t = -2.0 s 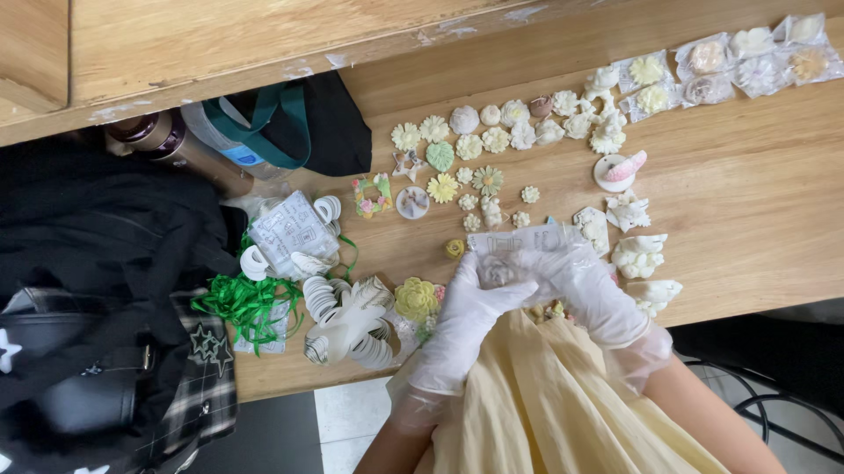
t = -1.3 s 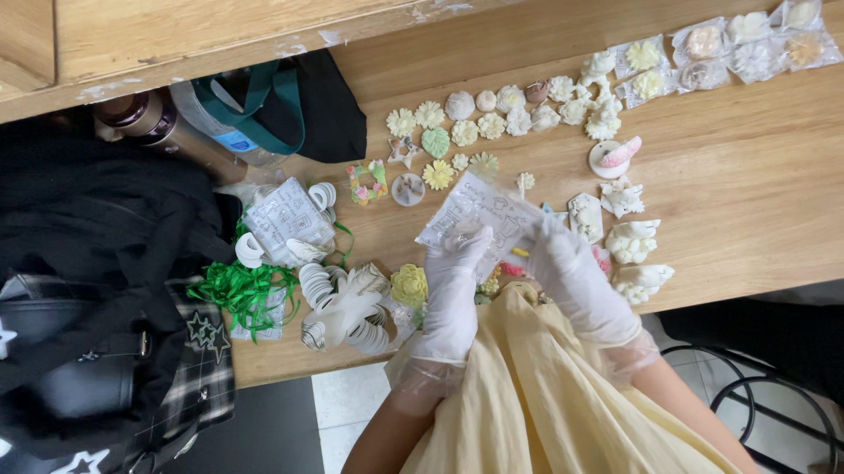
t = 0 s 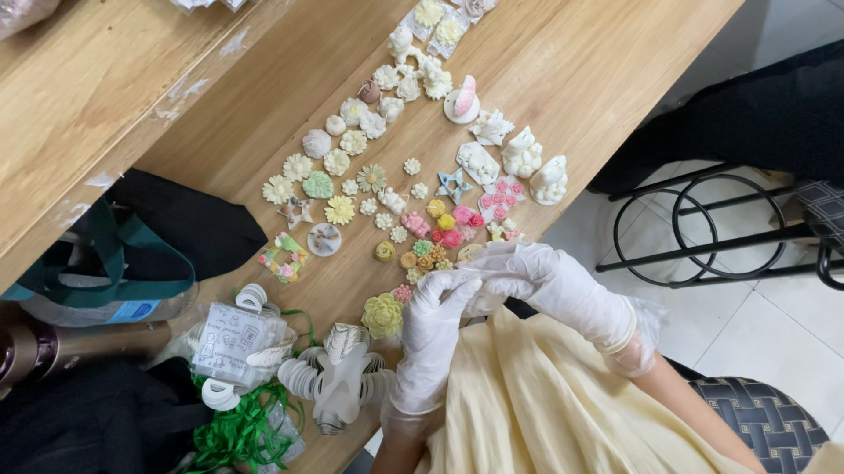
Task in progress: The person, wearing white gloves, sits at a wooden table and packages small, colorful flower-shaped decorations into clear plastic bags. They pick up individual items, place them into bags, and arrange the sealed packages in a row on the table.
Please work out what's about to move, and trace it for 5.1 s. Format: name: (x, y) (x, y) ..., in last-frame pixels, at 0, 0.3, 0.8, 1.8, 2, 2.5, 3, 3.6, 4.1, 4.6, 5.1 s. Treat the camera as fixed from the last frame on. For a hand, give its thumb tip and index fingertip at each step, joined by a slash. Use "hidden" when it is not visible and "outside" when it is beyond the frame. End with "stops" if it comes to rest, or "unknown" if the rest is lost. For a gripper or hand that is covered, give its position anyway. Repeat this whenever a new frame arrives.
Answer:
clear bag with a grey-white flower: (483, 284) (498, 279) (578, 166) (496, 33) (490, 38) (490, 32) (491, 29) (485, 25) stops
clear bag with printed paper insert: (233, 342) (233, 342) (233, 342) (233, 342) (233, 342) (233, 342) (233, 342) (233, 342) (233, 342) (226, 336) (274, 328)
left hand: (475, 288)/(469, 279) (487, 284)/(459, 243) (525, 170)/(532, 166) (542, 168)/(532, 169) (550, 170)/(539, 169) (559, 165)/(545, 167) (570, 158)/(549, 162) (462, 221)/(442, 220) (255, 318)/(215, 317) (276, 321)/(274, 325) (251, 364)/(244, 341)
right hand: (494, 290)/(473, 271) (512, 266)/(504, 267) (628, 126)/(585, 106) (509, 27)/(504, 30) (499, 27)/(499, 30) (501, 19)/(490, 25) (506, 24)/(484, 38) (572, 69)/(546, 65) (469, 177)/(446, 164) (433, 213)/(409, 208) (423, 270)/(404, 261)

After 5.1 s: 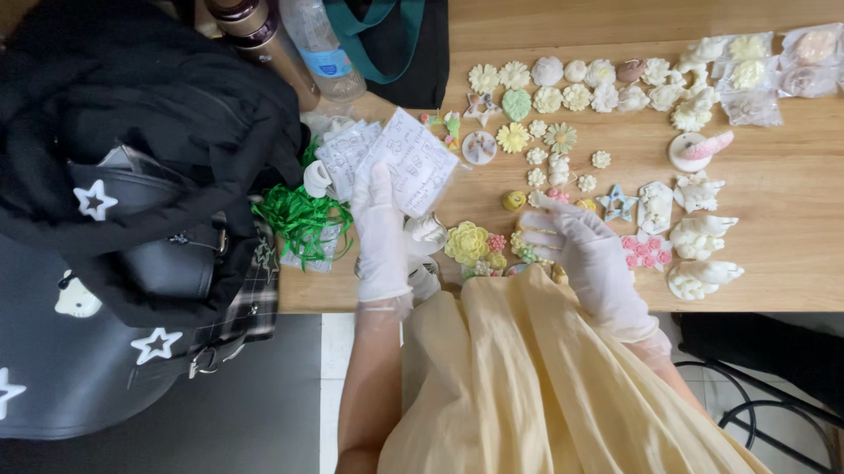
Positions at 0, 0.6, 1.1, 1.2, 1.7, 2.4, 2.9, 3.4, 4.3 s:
clear bag with printed paper insert: (409, 162) (513, 165) (534, 209) (544, 215) (533, 185) (559, 197) (538, 233) (547, 219) (544, 229)
left hand: (378, 168)/(382, 151) (477, 190)/(487, 176) (548, 227)/(540, 158) (550, 236)/(561, 178) (511, 196)/(505, 187) (574, 245)/(564, 224) (541, 220)/(531, 194) (544, 234)/(541, 213) (577, 253)/(592, 235)
right hand: (563, 219)/(544, 203) (556, 172)/(530, 166) (556, 204)/(558, 206) (549, 228)/(535, 227) (559, 236)/(546, 224) (562, 206)/(553, 180) (556, 215)/(548, 195) (543, 228)/(540, 200) (539, 229)/(539, 227)

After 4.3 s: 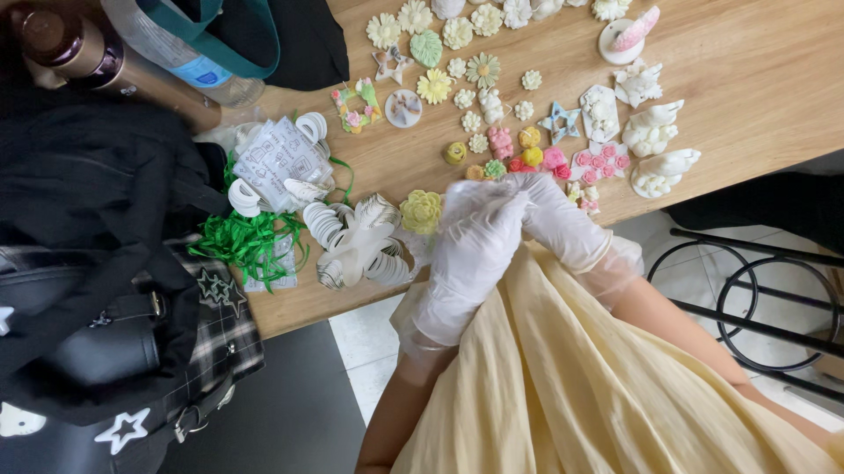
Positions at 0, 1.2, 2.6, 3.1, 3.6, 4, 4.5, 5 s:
clear bag with printed paper insert: (477, 200) (447, 204) (462, 162) (448, 163) (413, 189) (423, 192) (440, 188) (456, 192)
pale green daisy decoration: (483, 70) (483, 70) (508, 169) (488, 144) (507, 129) (530, 114) (512, 126) (539, 120)
left hand: (514, 217)/(521, 195) (475, 233)/(432, 163) (487, 160)/(470, 143) (474, 163)/(440, 134) (444, 188)/(393, 160) (449, 195)/(405, 165) (487, 203)/(415, 149) (500, 213)/(435, 142)
right hand: (474, 200)/(475, 196) (520, 101)/(517, 95) (512, 162)/(525, 151) (545, 117)/(473, 108) (543, 134)/(495, 76) (517, 153)/(528, 48) (518, 160)/(508, 72) (562, 140)/(532, 102)

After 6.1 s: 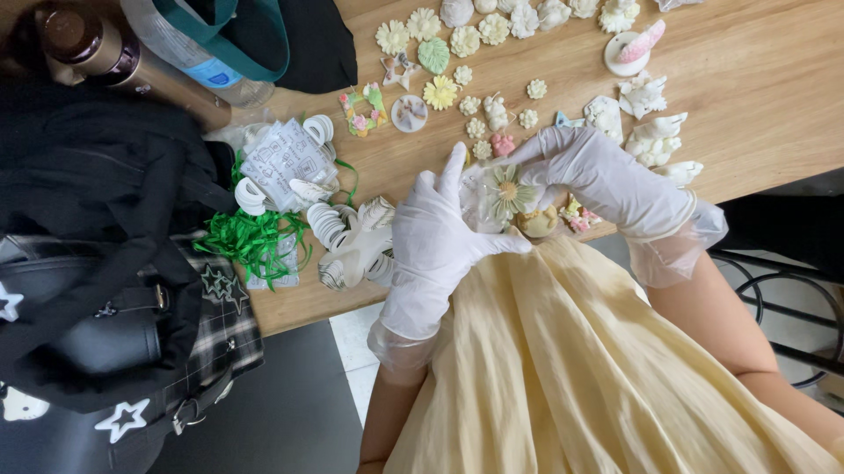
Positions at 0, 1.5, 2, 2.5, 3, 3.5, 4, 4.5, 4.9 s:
clear bag with printed paper insert: (485, 198) (485, 249) (514, 217) (509, 226) (504, 208) (494, 187) (482, 187) (499, 199) (524, 224)
pale green daisy decoration: (506, 194) (497, 227) (509, 195) (503, 205) (492, 221) (481, 198) (466, 203) (483, 214) (528, 241)
left hand: (531, 257)/(456, 144) (481, 211)/(486, 199) (482, 184)/(482, 160) (480, 179)/(483, 169) (434, 168)/(462, 147) (491, 199)/(484, 176) (484, 205)/(474, 188) (497, 224)/(488, 195) (519, 238)/(482, 153)
right hand: (524, 177)/(506, 164) (502, 189)/(491, 181) (517, 189)/(504, 161) (525, 188)/(525, 179) (543, 169)/(539, 170) (551, 157)/(521, 95) (485, 196)/(482, 112) (517, 169)/(508, 157) (523, 186)/(509, 177)

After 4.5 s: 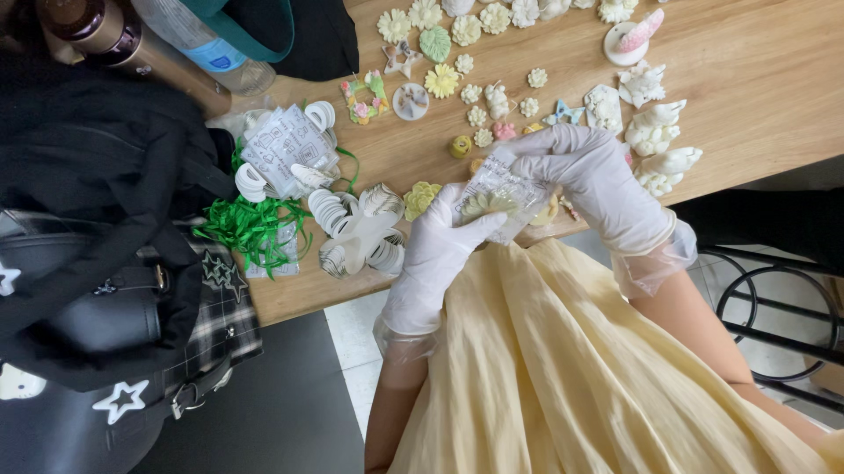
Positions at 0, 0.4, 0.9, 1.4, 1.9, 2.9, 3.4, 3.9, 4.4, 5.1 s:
clear bag with printed paper insert: (501, 194) (522, 221) (518, 193) (633, 141) (718, 52) (711, 5) outside outside outside outside
pale green daisy decoration: (485, 208) (527, 238) (523, 208) (645, 155) (727, 54) (723, 8) outside outside outside outside
left hand: (499, 218)/(490, 190) (521, 233)/(485, 147) (533, 197)/(495, 145) (637, 156)/(583, 99) (655, 178)/(612, 146) (646, 221)/(621, 201) (639, 234)/(615, 212) (654, 233)/(625, 216) (648, 229)/(615, 212) (307, 180)/(286, 182)
right hand: (521, 163)/(512, 151) (526, 181)/(512, 171) (624, 142)/(576, 118) (701, 141)/(692, 139) (790, 34)/(779, 30) outside (753, 13)/outside outside (807, 15)/outside (624, 106)/(618, 91)

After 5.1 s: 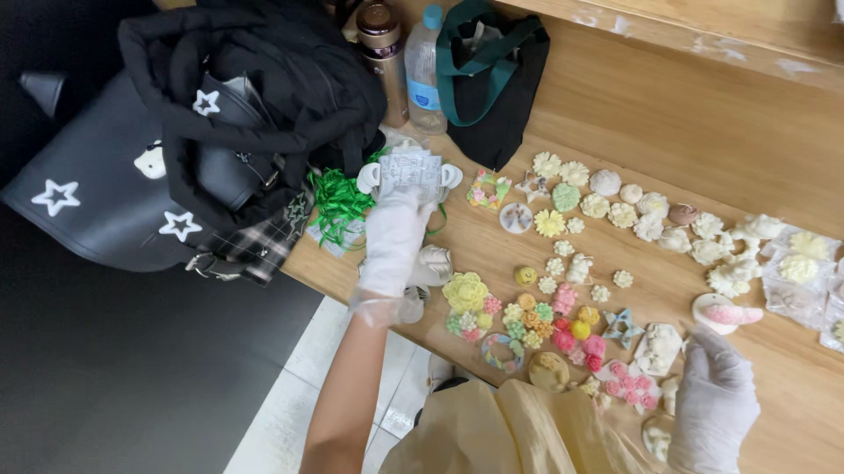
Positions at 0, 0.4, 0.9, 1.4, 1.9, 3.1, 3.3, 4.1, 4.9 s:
clear bag with printed paper insert: (409, 175) (417, 170) (403, 145) (488, 214) (510, 230) (543, 282) (537, 278) (545, 319) (571, 368)
left hand: (432, 208)/(419, 199) (442, 187)/(432, 165) (417, 156)/(426, 151) (431, 207)/(446, 196) (503, 230)/(523, 223) (519, 283)/(516, 284) (533, 293)/(540, 295) (542, 399)/(557, 350) (566, 402)/(584, 312)
right hand: (692, 348)/(695, 334) (582, 331)/(586, 314) (498, 315)/(505, 301) (507, 225)/(521, 201) (543, 246)/(593, 208) (549, 311)/(556, 300) (549, 300)/(542, 294) (535, 327)/(534, 311) (565, 366)/(553, 352)

